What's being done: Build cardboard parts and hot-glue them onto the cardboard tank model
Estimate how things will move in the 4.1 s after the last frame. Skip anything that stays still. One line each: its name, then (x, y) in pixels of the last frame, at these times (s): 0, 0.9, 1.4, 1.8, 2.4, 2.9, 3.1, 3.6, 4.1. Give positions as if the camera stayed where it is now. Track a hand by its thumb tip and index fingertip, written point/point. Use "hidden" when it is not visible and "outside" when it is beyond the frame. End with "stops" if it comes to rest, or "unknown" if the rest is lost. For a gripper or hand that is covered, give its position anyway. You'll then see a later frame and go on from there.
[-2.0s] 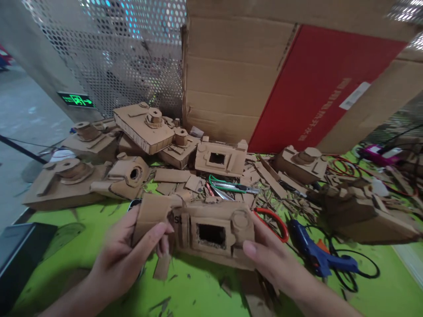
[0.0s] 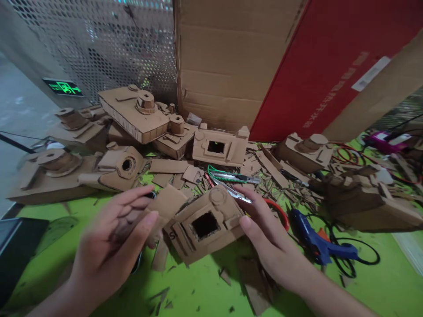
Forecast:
cardboard turret marked 'st': (206, 224) (214, 212) (204, 208) (191, 210) (155, 181) (161, 183) (164, 186) (175, 193) (179, 201)
wide flat cardboard piece: (164, 209) hidden hidden (195, 215) (195, 215) (195, 215) (197, 221) (221, 214) (214, 204)
left hand: (156, 212)/(153, 191) (155, 203)/(166, 189) (181, 223)/(178, 197) (178, 217)/(174, 196) (142, 187)/(146, 178) (153, 194)/(147, 177) (156, 194)/(150, 179) (170, 206)/(161, 187) (181, 222)/(170, 194)
right hand: (241, 214)/(232, 190) (262, 205)/(254, 190) (247, 214)/(241, 194) (228, 228)/(226, 194) (202, 267)/(189, 242) (209, 259)/(191, 248) (211, 262)/(193, 252) (258, 205)/(253, 205) (247, 206)/(239, 197)

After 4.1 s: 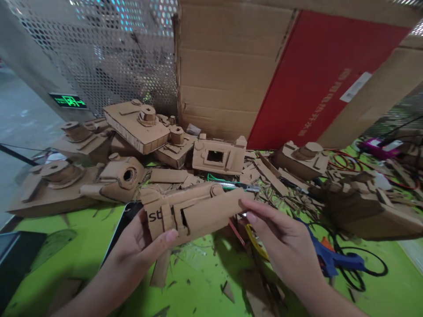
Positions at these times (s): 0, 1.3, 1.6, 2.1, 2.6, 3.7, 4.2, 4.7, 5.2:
cardboard turret marked 'st': (180, 211) (117, 185) (123, 187) (148, 188) (182, 207) hidden (183, 200) stops
wide flat cardboard piece: (215, 214) (236, 261) (225, 258) (214, 244) (211, 255) (209, 251) (206, 252) (210, 246) (210, 241)
narrow creased cardboard strip: (161, 266) (161, 266) (161, 266) (161, 266) (161, 266) (161, 266) (161, 266) (169, 261) (175, 258)
left hand: (182, 233)/(171, 204) (138, 216)/(148, 213) (146, 217)/(162, 220) (149, 209)/(160, 221) (165, 222)/(159, 209) unknown
right hand: (248, 215)/(240, 206) (246, 223)/(240, 217) (239, 233)/(230, 221) (233, 248)/(223, 232) (236, 250)/(241, 212) (219, 264)/(226, 263) (220, 268)/(228, 268) (222, 265)/(222, 252) (219, 267)/(213, 248)

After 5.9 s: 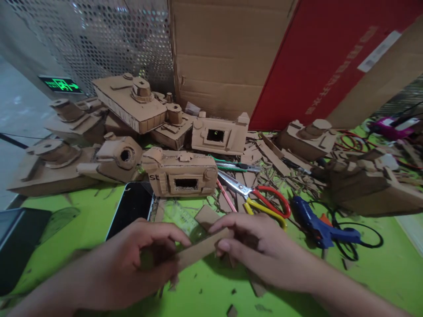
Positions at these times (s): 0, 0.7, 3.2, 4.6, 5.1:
narrow creased cardboard strip: (198, 251) (210, 285) (176, 229) hidden hidden
thin cardboard strip: hidden hidden (267, 138) (194, 202) (201, 219)
red and yellow scissors: (248, 194) (248, 194) (248, 194) (287, 232) (263, 268)
left hand: (178, 269)/(188, 257) (194, 281)/(200, 277) (182, 233)/(187, 225) (189, 225)/(199, 235) (192, 241)/(202, 257)
right hand: (216, 243)/(211, 241) (218, 278)/(221, 295) (269, 150)/(273, 144) (283, 274)/(278, 233) (257, 313)/(257, 273)

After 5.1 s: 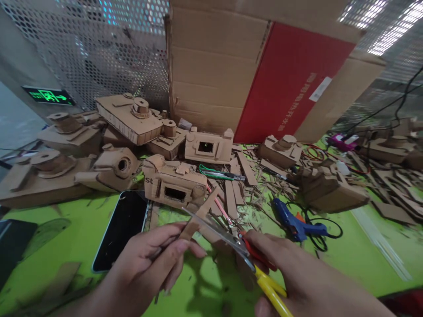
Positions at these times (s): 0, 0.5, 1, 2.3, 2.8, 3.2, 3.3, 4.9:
thin cardboard strip: (197, 217) (190, 229) (194, 227) (197, 245) (199, 239) (196, 243) (190, 246) (186, 262)
red and yellow scissors: (251, 261) (266, 226) (240, 209) stops
left hand: (190, 235)/(199, 253) (191, 235)/(201, 251) (199, 241)/(203, 238) (189, 251)/(182, 278) unknown
right hand: (248, 302)/(247, 267) (249, 242)/(267, 258) (245, 217)/(246, 214) (202, 250)/(229, 262) (209, 239)/(222, 256) (204, 235)/(204, 241) (204, 239)/(200, 244) (209, 248)/(206, 259)

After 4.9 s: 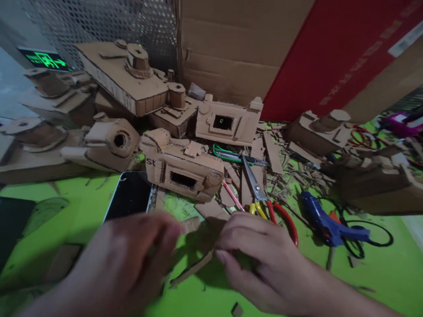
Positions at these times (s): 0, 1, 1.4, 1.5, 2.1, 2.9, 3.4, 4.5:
thin cardboard strip: (194, 268) (190, 269) (189, 268) (189, 268) (189, 266) (190, 266) (189, 262) (214, 241)
left hand: (175, 227)/(167, 245) (128, 197)/(107, 197) (128, 205)/(97, 200) (133, 202)/(98, 205) (143, 189)/(117, 182) (140, 201)/(113, 198) unknown
right hand: (222, 253)/(220, 267) (216, 258)/(210, 265) (216, 259)/(209, 265) (215, 258)/(210, 264) (213, 256)/(206, 263) (213, 257)/(206, 261) (216, 253)/(207, 257) (223, 244)/(218, 247)

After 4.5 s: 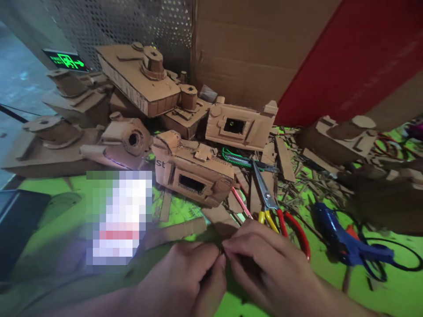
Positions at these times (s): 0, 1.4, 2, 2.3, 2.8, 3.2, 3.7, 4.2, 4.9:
thin cardboard strip: (221, 247) (220, 253) (230, 237) (235, 244) (232, 254) (233, 255) (233, 260) (227, 254) (225, 252)
left hand: (218, 258)/(214, 290) (215, 247)/(214, 283) (212, 255)/(221, 234) (206, 267)/(233, 263) (200, 268)/(229, 268) (202, 270)/(227, 272) (193, 276)/(222, 269) (206, 263)/(224, 259) (216, 247)/(219, 271)
right hand: (231, 252)/(225, 255) (226, 254)/(220, 248) (231, 237)/(228, 230) (234, 245)/(234, 239) (229, 272)/(234, 249) (231, 274)/(234, 249) (235, 264)/(231, 259) (232, 254)/(231, 257) (246, 266)/(229, 258)

